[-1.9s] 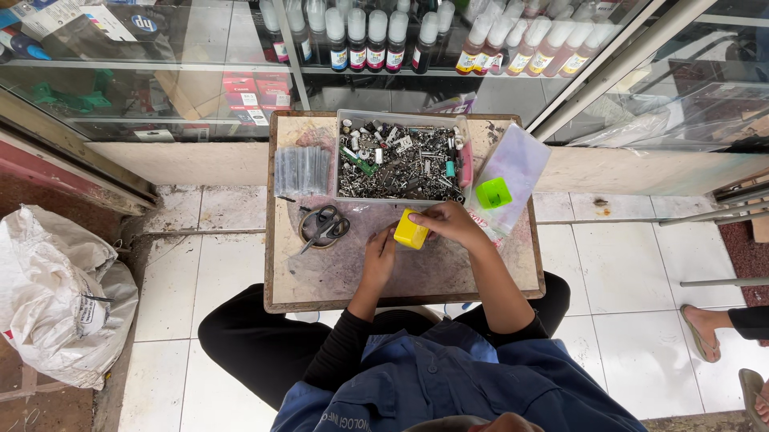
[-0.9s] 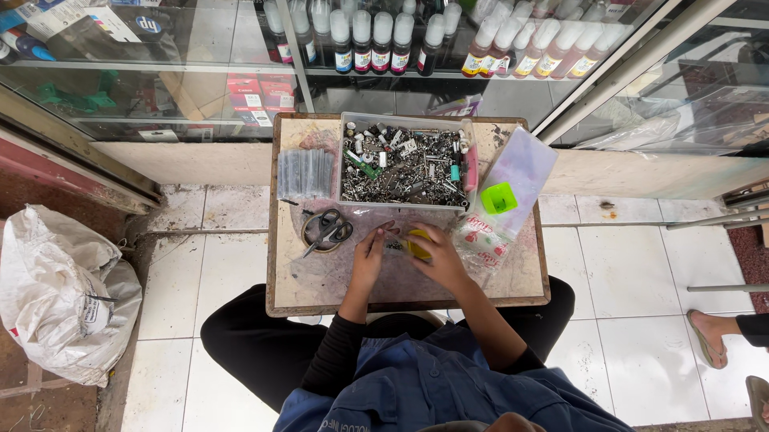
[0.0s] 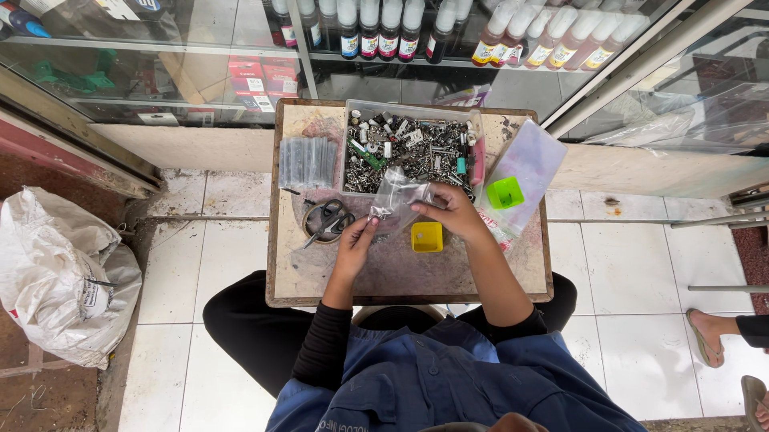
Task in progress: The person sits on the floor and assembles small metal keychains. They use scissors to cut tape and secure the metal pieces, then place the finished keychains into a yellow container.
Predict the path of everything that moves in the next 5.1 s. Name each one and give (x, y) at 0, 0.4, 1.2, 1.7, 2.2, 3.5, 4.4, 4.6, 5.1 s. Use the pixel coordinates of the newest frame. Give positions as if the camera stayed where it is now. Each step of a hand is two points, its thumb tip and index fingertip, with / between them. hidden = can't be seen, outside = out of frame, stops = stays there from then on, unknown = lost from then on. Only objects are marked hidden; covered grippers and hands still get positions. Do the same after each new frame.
clear plastic bag of metal parts: (396, 202) (393, 215) (379, 207) (394, 226) (398, 232) (393, 255) (390, 241) (392, 227) (387, 226)
left hand: (382, 217)/(394, 215) (399, 236)/(395, 219) (394, 233)/(387, 220) (397, 230)/(392, 224) (400, 244)/(395, 234) (388, 279)/(386, 274) (380, 253)/(381, 257) (382, 256)/(381, 257) (371, 257)/(361, 246)
right hand: (412, 208)/(411, 195) (402, 214)/(420, 211) (400, 239)/(397, 215) (401, 240)/(399, 230) (408, 237)/(405, 230) (401, 273)/(396, 260) (402, 218)/(393, 206) (406, 203)/(396, 195) (409, 201)/(409, 190)

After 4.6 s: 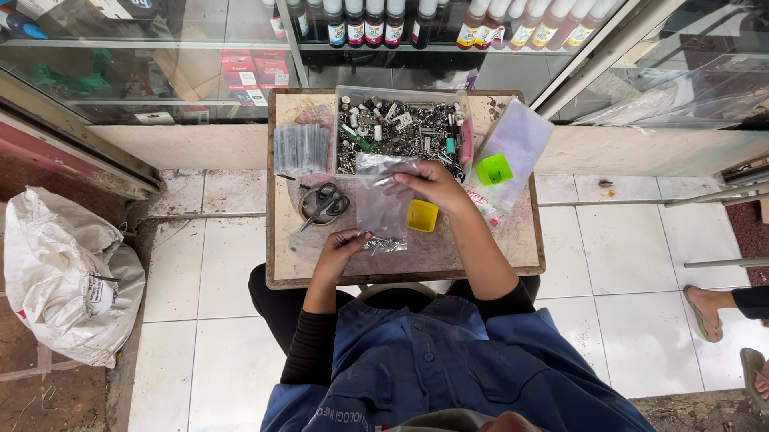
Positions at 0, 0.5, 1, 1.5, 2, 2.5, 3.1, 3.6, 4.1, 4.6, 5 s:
clear plastic bag of metal parts: (383, 204) (378, 205) (376, 205) (379, 207) (378, 213) (378, 219) (378, 221) (376, 220) (377, 221) (379, 223) (383, 224)
left hand: (375, 233)/(375, 235) (365, 236)/(355, 226) (364, 254)/(367, 241) (362, 250)/(365, 243) (364, 240)/(363, 239) (361, 244)/(363, 239) (361, 249)/(363, 246) (361, 249)/(363, 244) (359, 246)/(363, 241) (365, 245)/(363, 245) (366, 245)/(356, 241)
right hand: (394, 179)/(385, 171) (399, 179)/(399, 169) (381, 251)/(377, 234) (388, 247)/(386, 241) (393, 243)/(388, 238) (387, 246)/(387, 241) (401, 244)/(393, 238) (393, 247)/(388, 241) (393, 246)/(392, 237) (398, 242)/(398, 240) (405, 242)/(407, 239)

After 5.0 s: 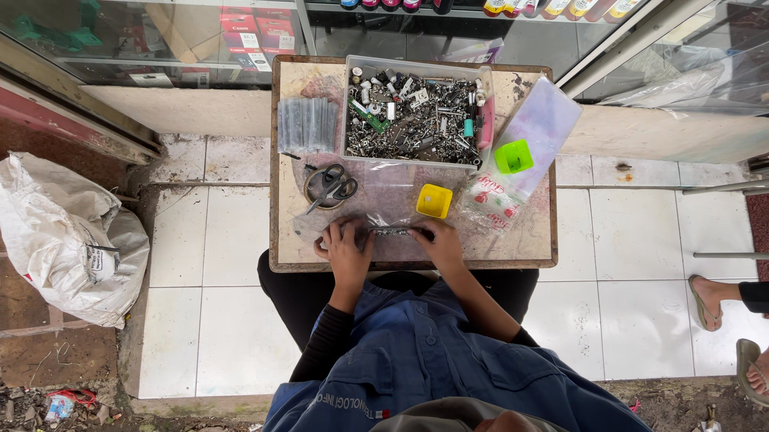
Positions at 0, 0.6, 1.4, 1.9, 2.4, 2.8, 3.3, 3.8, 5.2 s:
small yellow container: (434, 200) (446, 184) stops
clear plastic bag of metal parts: (389, 210) (393, 210) (386, 212) (387, 219) (386, 217) (386, 218) (388, 229) (386, 234) (393, 228)
left hand: (371, 232)/(361, 227) (382, 241)/(377, 227) (371, 241)/(379, 230) (377, 248)/(378, 238) (375, 244)/(375, 237) (370, 240)/(365, 236) (378, 251)/(375, 240) (383, 259)/(377, 225) (379, 240)/(378, 232)
right hand: (411, 229)/(413, 226) (420, 218)/(421, 204) (402, 224)/(396, 200) (397, 242)/(398, 235) (403, 239)/(405, 236) (403, 232)/(410, 235) (402, 247)/(403, 240) (391, 257)/(377, 249) (412, 232)/(410, 227)

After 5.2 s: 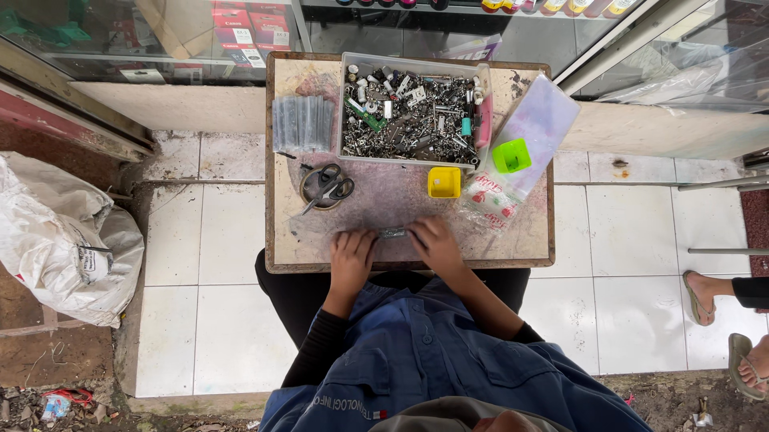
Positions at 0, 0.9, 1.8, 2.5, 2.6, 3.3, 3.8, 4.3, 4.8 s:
left hand: (376, 240)/(375, 232) (372, 232)/(371, 228) (371, 238)/(375, 226) (375, 232)/(378, 220) (373, 231)/(377, 220) (382, 242)/(377, 219) (397, 229)/(386, 259) (384, 243)/(378, 229) (375, 238)/(375, 233)
right hand: (409, 232)/(407, 227) (401, 219)/(396, 214) (397, 229)/(393, 222) (382, 239)/(380, 231) (384, 236)/(382, 230) (408, 239)/(405, 231) (394, 240)/(389, 222) (410, 231)/(409, 222) (402, 238)/(402, 232)

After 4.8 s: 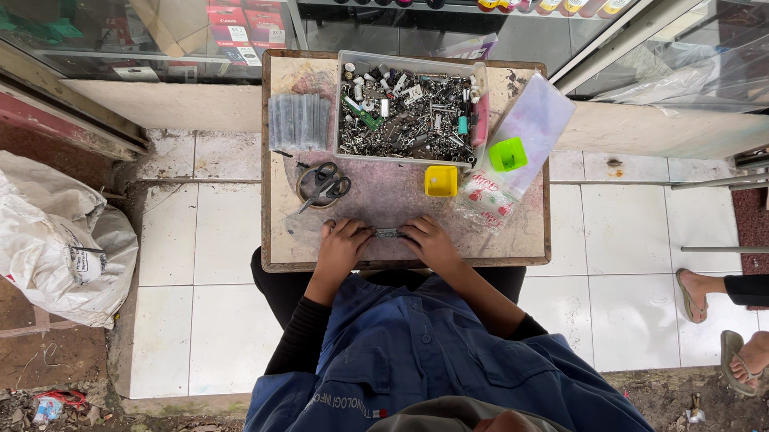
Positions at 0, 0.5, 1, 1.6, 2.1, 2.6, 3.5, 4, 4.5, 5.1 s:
clear plastic bag of metal parts: (386, 232) (387, 232) (386, 226) (384, 224) (380, 221) (378, 220) (377, 214) stops
left hand: (372, 236)/(373, 232) (373, 236)/(374, 232) (367, 227)/(365, 226) (378, 237)/(377, 229) (370, 230)/(371, 223) (367, 232)/(373, 219) (383, 239)/(376, 214) (369, 228)/(373, 220) (370, 215)/(371, 208) (376, 239)/(377, 212)
right hand: (399, 237)/(399, 231) (399, 234)/(400, 227) (403, 222)/(402, 221) (394, 230)/(392, 224) (391, 220)/(388, 216) (384, 215)/(387, 215) (395, 229)/(380, 214) (390, 222)/(387, 215) (387, 219)/(386, 214) (375, 238)/(372, 212)

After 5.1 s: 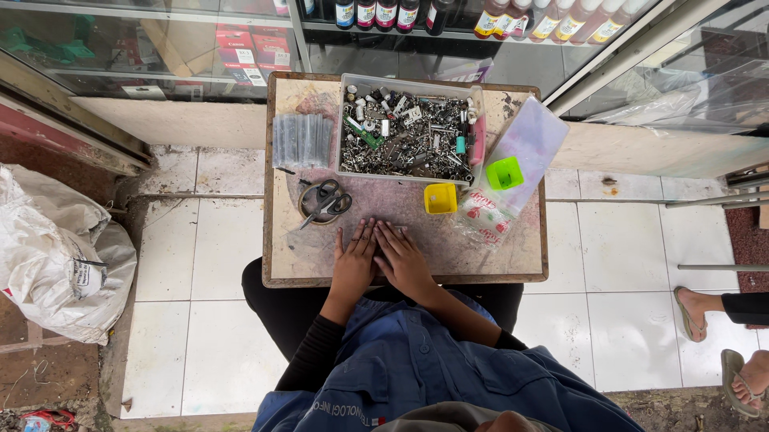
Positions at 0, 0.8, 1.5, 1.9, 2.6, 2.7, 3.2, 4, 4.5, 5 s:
black-handled scissors: (324, 204) (319, 205) (372, 251) (412, 250) (427, 223) (436, 214) (442, 219) (434, 252) (426, 252) (439, 241)
roll of clear tape: (320, 204) (320, 204) (320, 204) (320, 204) (395, 230) (398, 226) (408, 231) (401, 250) (407, 221) (409, 248)
left hand: (376, 255)/(378, 229) (318, 217)/(306, 210) (372, 252)/(365, 252) (334, 226)/(321, 218) (392, 252)/(389, 244) (390, 255)/(374, 227) (388, 249)/(387, 239) (392, 252)/(392, 243) (405, 248)/(398, 233) (396, 257)/(403, 253)
right hand: (375, 255)/(372, 229) (396, 252)/(385, 238) (390, 251)/(373, 226) (402, 258)/(398, 231) (401, 232)/(412, 194) (418, 213)/(417, 188) (437, 211)/(426, 202) (412, 262)/(414, 229) (409, 245)/(416, 232) (417, 246)/(421, 227)

